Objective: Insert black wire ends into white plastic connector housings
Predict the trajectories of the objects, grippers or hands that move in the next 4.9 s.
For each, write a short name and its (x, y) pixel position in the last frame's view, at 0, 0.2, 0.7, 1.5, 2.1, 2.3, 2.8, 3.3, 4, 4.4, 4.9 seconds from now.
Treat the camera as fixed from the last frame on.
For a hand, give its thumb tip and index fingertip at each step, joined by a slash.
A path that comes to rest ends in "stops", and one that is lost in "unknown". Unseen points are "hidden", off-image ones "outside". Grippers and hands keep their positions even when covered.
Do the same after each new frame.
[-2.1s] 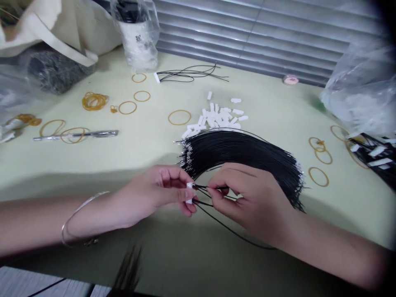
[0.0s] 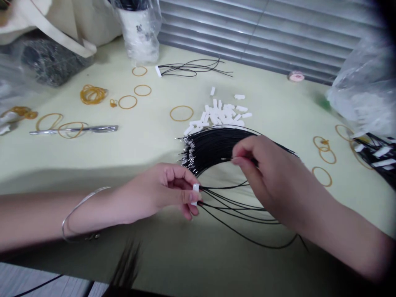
white connector housing with black wires: (196, 195) (194, 190) (194, 189) (196, 195) (195, 194) (193, 183) (192, 181) (192, 181) (192, 182) (194, 188) (195, 187)
black wire with metal terminal: (231, 158) (217, 185) (212, 184) (207, 188) hidden hidden hidden hidden hidden hidden hidden
black wire with metal terminal: hidden hidden hidden hidden (221, 153) (231, 170) (225, 185) (224, 185) (220, 189) (207, 195) (208, 194)
left hand: (204, 196)/(198, 194) (202, 192)/(201, 188) (201, 192)/(199, 188) (203, 199)/(197, 196) (202, 197)/(196, 194) (199, 184)/(195, 183) (198, 183)/(195, 178) (199, 183)/(196, 180) (200, 183)/(195, 180) (202, 189)/(196, 185) (203, 189)/(197, 187)
right hand: (238, 163)/(237, 167) (230, 188)/(229, 198) (222, 189)/(222, 198) (211, 181)/(213, 187) (229, 153)/(226, 153) (243, 176)/(240, 179) (241, 189)/(247, 201) (240, 190)/(245, 202) (235, 191)/(240, 207) (215, 194)/(218, 208) (214, 184)/(212, 190)

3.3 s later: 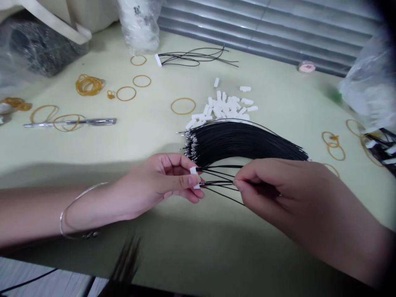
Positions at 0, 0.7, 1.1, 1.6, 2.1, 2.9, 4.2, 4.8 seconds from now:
white connector housing with black wires: (195, 177) (195, 178) (196, 184) (197, 183) (197, 186) (195, 177) (191, 172) (192, 172)
black wire with metal terminal: (229, 181) (225, 186) (210, 192) (212, 191) hidden hidden hidden hidden
black wire with metal terminal: hidden hidden hidden hidden (220, 144) (219, 184) (206, 176) (200, 178)
left hand: (202, 180)/(199, 176) (203, 180)/(198, 176) (206, 186)/(199, 182) (206, 186)/(200, 183) (206, 190)/(201, 186) (201, 179)/(200, 173) (199, 173)/(197, 168) (201, 174)/(197, 167)
right hand: (246, 187)/(251, 200) (240, 188)/(246, 205) (219, 192)/(222, 206) (218, 181)/(216, 187) (228, 145)/(223, 147) (231, 187)/(230, 197) (212, 176)/(210, 178) (206, 177)/(205, 184)

